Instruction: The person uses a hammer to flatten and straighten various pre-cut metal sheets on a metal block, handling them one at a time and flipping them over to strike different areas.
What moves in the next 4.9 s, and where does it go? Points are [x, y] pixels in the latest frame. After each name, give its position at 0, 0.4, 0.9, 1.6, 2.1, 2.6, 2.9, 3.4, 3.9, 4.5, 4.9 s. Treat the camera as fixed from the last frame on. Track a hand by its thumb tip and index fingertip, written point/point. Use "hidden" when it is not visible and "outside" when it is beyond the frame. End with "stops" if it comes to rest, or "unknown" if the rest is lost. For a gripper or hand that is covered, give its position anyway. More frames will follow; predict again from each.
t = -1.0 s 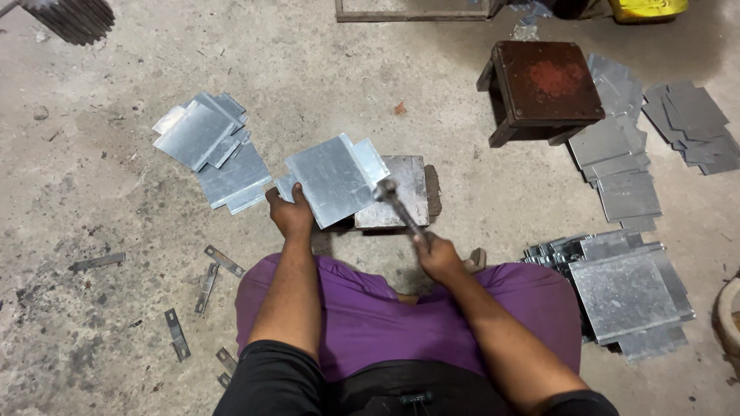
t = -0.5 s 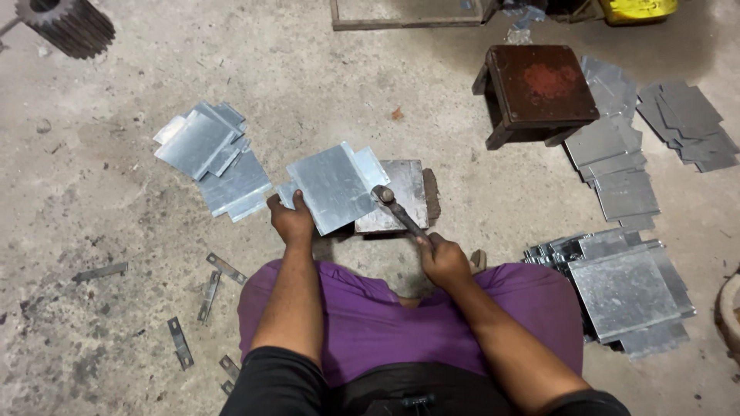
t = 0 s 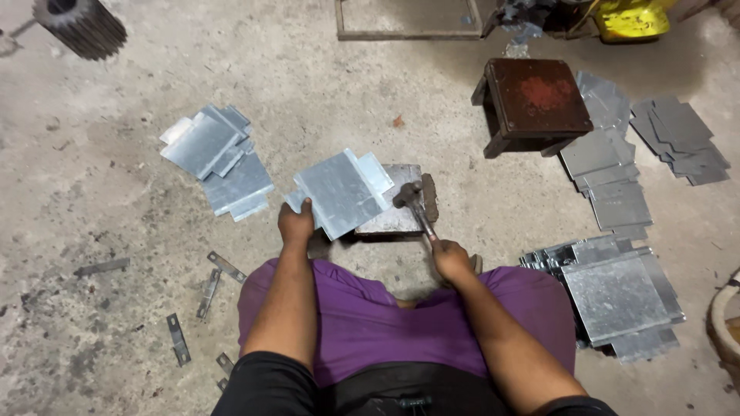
notched galvanized metal sheet: [341, 193] [342, 203] [333, 201] [328, 196] [330, 199] stops
ball-peen hammer: [419, 213] [442, 180] [428, 195] [426, 187] [416, 187] [405, 186] [398, 207] [400, 203] [402, 200] [393, 202] [409, 191]
left hand: [307, 199]/[295, 201] [308, 201]/[298, 202] [296, 200]/[287, 194] [290, 198]/[278, 188] [289, 199]/[279, 184] stops
right hand: [433, 236]/[435, 254] [445, 219]/[442, 230] [429, 224]/[431, 227] [425, 209]/[427, 199] [421, 209]/[420, 198] [413, 208]/[410, 196] [402, 220]/[406, 208] [403, 217]/[406, 204] [403, 215]/[407, 201] [400, 215]/[405, 204] [407, 207]/[410, 192]

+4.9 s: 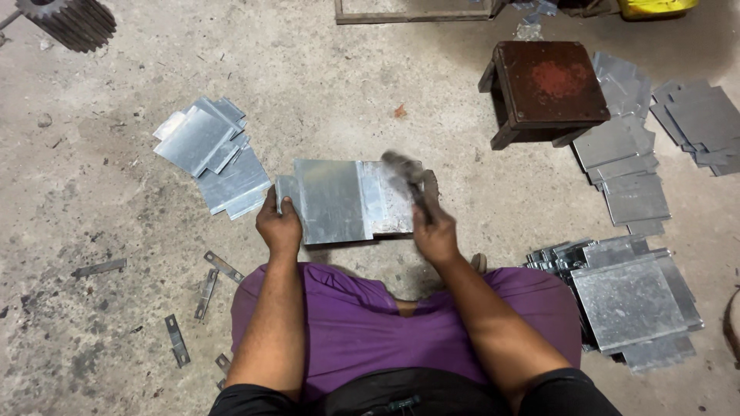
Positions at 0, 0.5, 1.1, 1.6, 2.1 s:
ball-peen hammer: [415, 190] [417, 183] [399, 191] [399, 187] [413, 196]
left hand: [285, 198]/[277, 184] [284, 199]/[274, 186] [283, 197]/[273, 184] [282, 197]/[273, 184] [296, 202]/[294, 200]
right hand: [413, 207]/[417, 190] [417, 203]/[416, 188] [406, 202]/[410, 193] [407, 203]/[411, 193] [417, 211]/[422, 209]

